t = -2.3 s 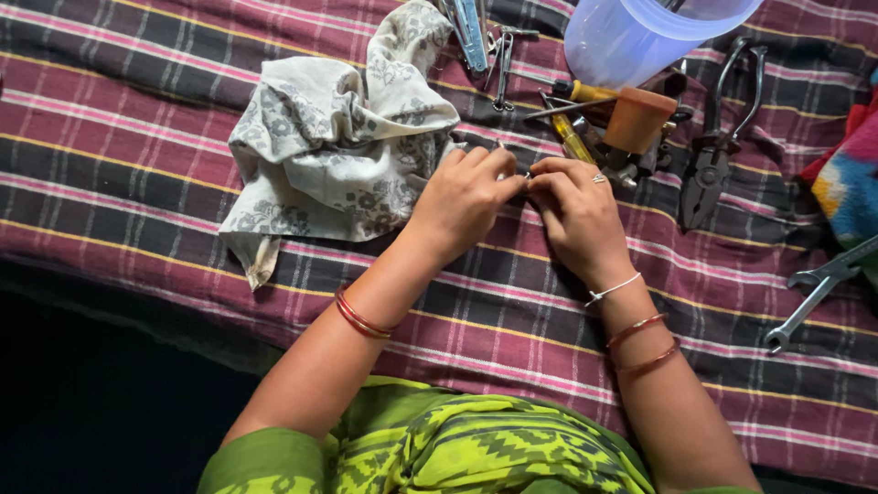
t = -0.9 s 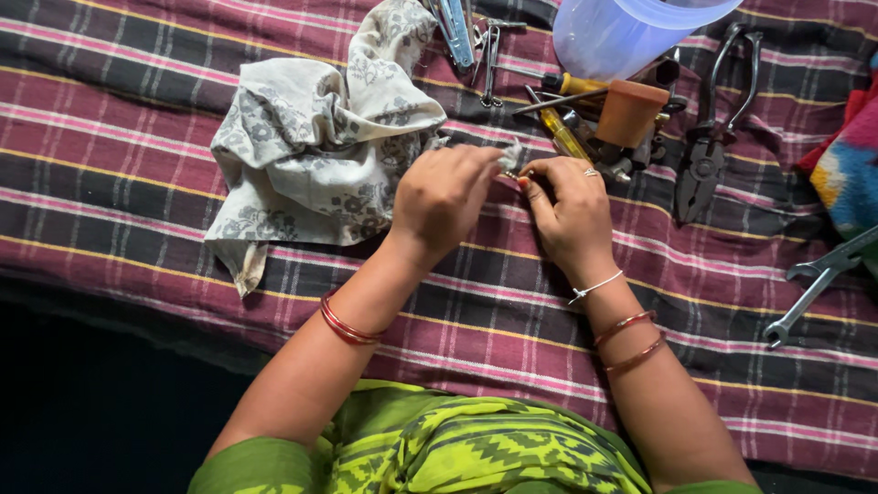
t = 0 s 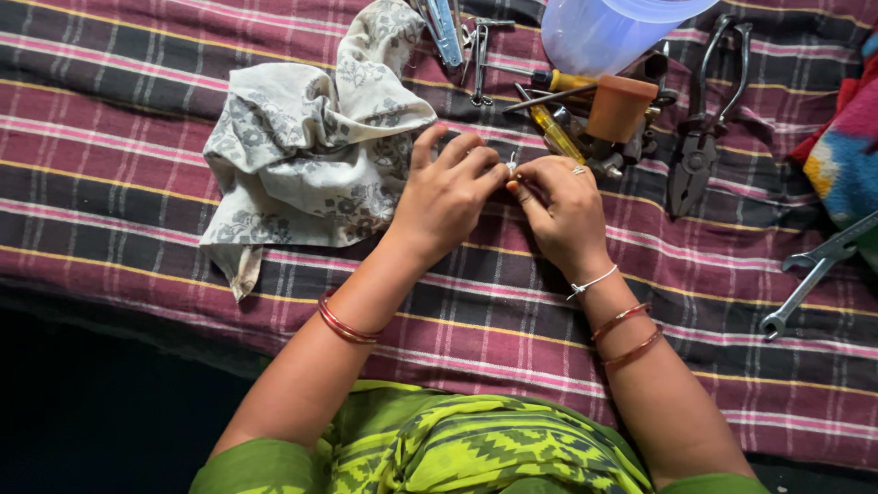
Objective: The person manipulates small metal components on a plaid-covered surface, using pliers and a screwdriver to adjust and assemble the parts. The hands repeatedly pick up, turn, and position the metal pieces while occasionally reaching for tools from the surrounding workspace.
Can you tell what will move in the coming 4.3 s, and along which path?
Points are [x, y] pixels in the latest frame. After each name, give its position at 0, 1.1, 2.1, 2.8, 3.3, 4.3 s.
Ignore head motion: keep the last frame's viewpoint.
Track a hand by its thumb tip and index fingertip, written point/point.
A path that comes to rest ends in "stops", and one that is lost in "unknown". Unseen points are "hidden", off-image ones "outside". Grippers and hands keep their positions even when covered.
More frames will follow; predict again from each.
thin metal hex key: [513, 167] [513, 165] [517, 176] [536, 165] [535, 166] [503, 169]
left hand: [488, 181]/[501, 169] [476, 158]/[469, 151] [500, 189]/[506, 173] [496, 179]/[492, 164] [494, 195]/[501, 178] [494, 177]/[499, 150]
right hand: [512, 185]/[518, 180] [545, 166]/[551, 165] [524, 182]/[526, 175] [569, 154]/[571, 150] [545, 165]/[531, 153] [502, 192]/[501, 176]

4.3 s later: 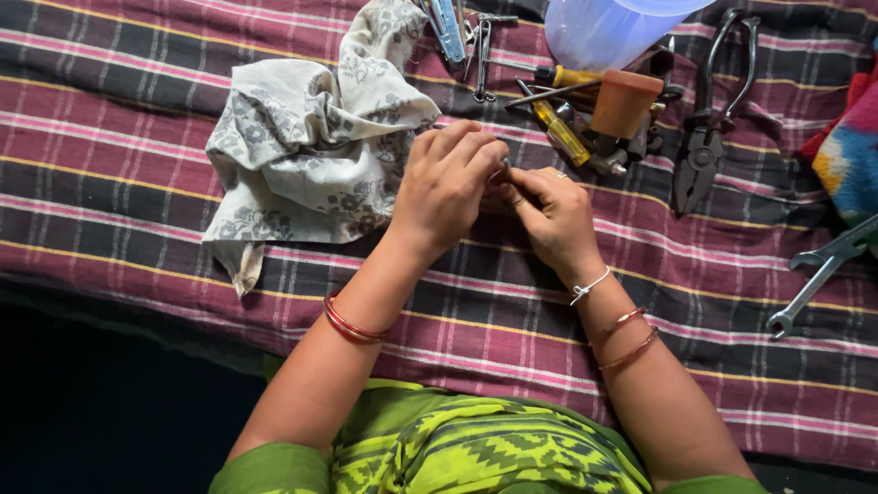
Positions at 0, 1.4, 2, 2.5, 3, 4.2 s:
left hand: [496, 175]/[500, 147] [481, 176]/[499, 149] [484, 158]/[490, 142] [484, 163]/[495, 148] [466, 141]/[472, 125] [477, 159]/[479, 142]

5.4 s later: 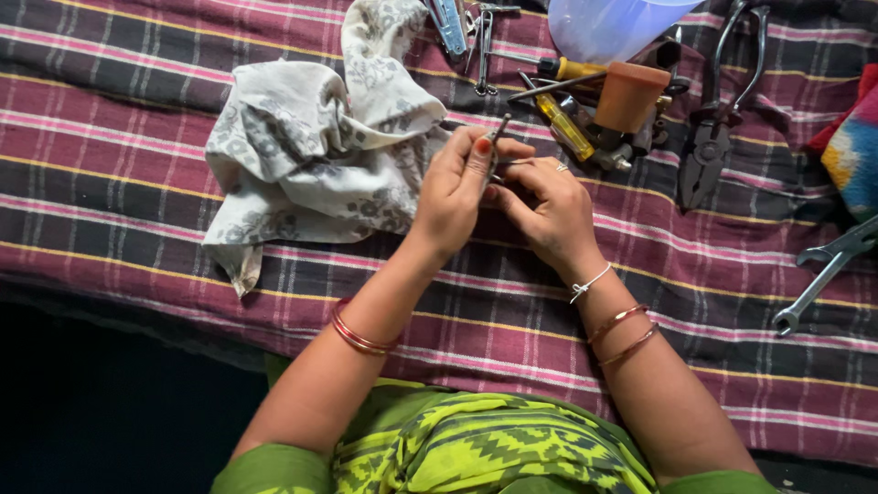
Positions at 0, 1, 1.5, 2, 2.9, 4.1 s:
thin metal hex key: [498, 134] [498, 134] [506, 141] [508, 157] [557, 177] [521, 166]
left hand: [484, 136]/[504, 150] [504, 170]/[500, 155] [503, 181]/[515, 160] [499, 170]/[512, 149] [492, 147]/[491, 125] [493, 154]/[491, 138]
right hand: [497, 193]/[508, 177] [516, 176]/[521, 170] [515, 178]/[520, 173] [516, 185]/[523, 182] [590, 140]/[570, 119] [519, 194]/[513, 143]

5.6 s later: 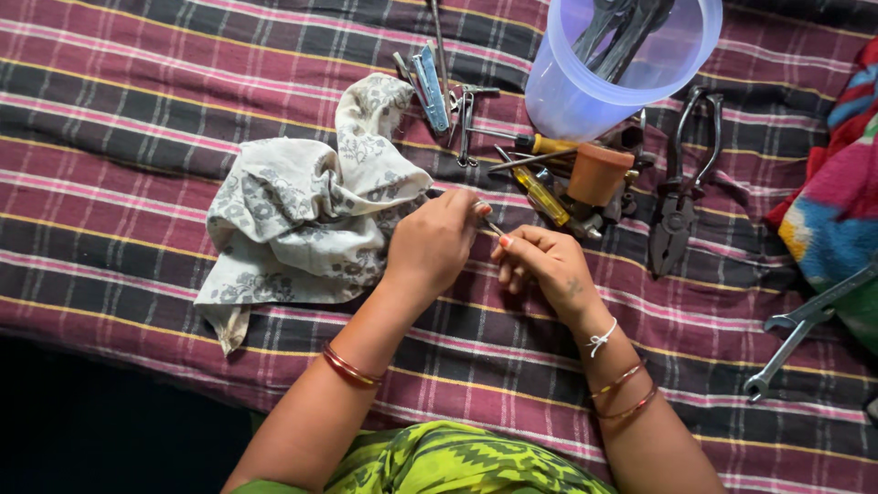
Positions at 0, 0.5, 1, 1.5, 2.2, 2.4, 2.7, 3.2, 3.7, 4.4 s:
thin metal hex key: [495, 229] [497, 219] [501, 205] [501, 205] hidden hidden hidden [516, 212] [525, 222] [669, 25]
left hand: [482, 211]/[473, 205] [490, 194]/[476, 200] [471, 189]/[473, 179] [488, 191]/[497, 203] [507, 228]/[517, 218] [512, 233]/[518, 224] [510, 230]/[516, 224] [495, 212]/[496, 191] [492, 215]/[512, 197] [494, 214]/[499, 196]
right hand: [510, 240]/[499, 258] [515, 229]/[502, 246] [522, 220]/[503, 239] [499, 240]/[494, 262] [537, 208]/[515, 213] [535, 210]/[520, 215] [539, 205]/[530, 218] [534, 205]/[523, 207] [555, 217]/[545, 217] [709, 23]/[709, 24]

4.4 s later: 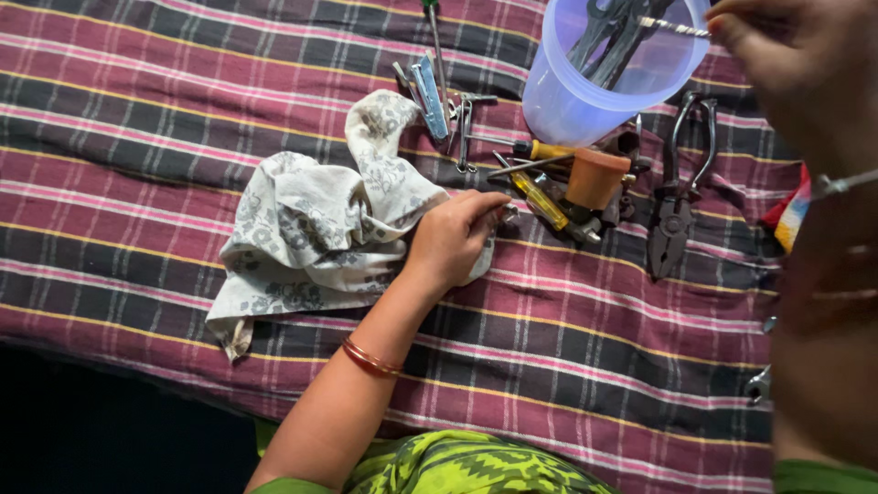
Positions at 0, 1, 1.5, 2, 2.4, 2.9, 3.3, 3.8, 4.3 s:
thin metal hex key: [676, 27] [616, 48] hidden hidden hidden hidden hidden hidden hidden
left hand: [500, 215]/[505, 198] [498, 213]/[503, 194] [498, 209]/[502, 194] [498, 208]/[502, 195] [500, 210]/[500, 187] [497, 198]/[501, 178] [502, 213]/[498, 202] [519, 232]/[518, 217] [508, 231]/[516, 211]
right hand: [717, 26]/[717, 26] [644, 49]/[637, 43] [645, 148]/[636, 126] [635, 160]/[634, 146] [614, 183]/[614, 174] [554, 228]/[543, 211] [538, 226]/[528, 209] [543, 228]/[527, 208] [535, 229]/[526, 221]

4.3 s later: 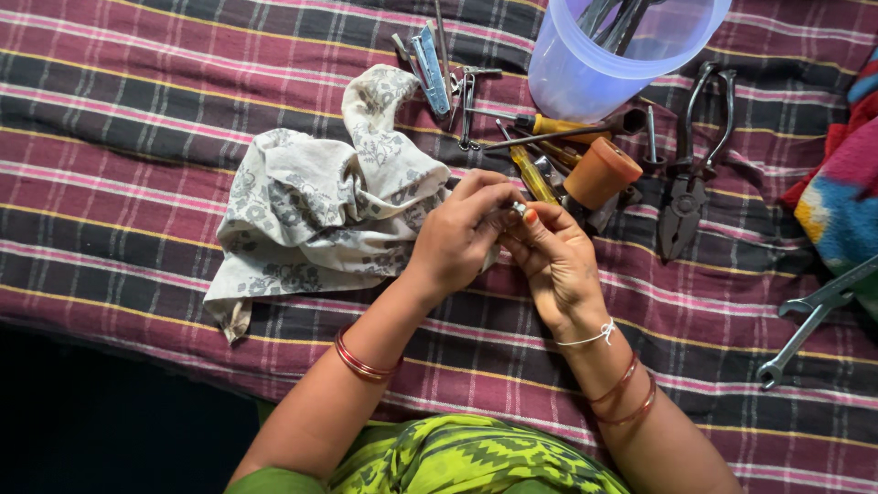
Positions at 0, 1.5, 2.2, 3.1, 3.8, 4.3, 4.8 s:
small silver metal nut: [521, 209] [504, 269] [507, 215] [513, 217] [514, 220] [516, 220] [513, 213]
left hand: [506, 216]/[514, 195] [480, 222]/[481, 205] [499, 226]/[504, 219] [509, 222]/[511, 178] [502, 227]/[508, 205] [506, 231]/[505, 217] [509, 221]/[518, 195]
right hand: [534, 214]/[525, 206] [507, 282]/[508, 266] [514, 227]/[513, 203] [530, 224]/[542, 179] [531, 216]/[535, 195] [530, 220]/[516, 212] [528, 217]/[521, 198]

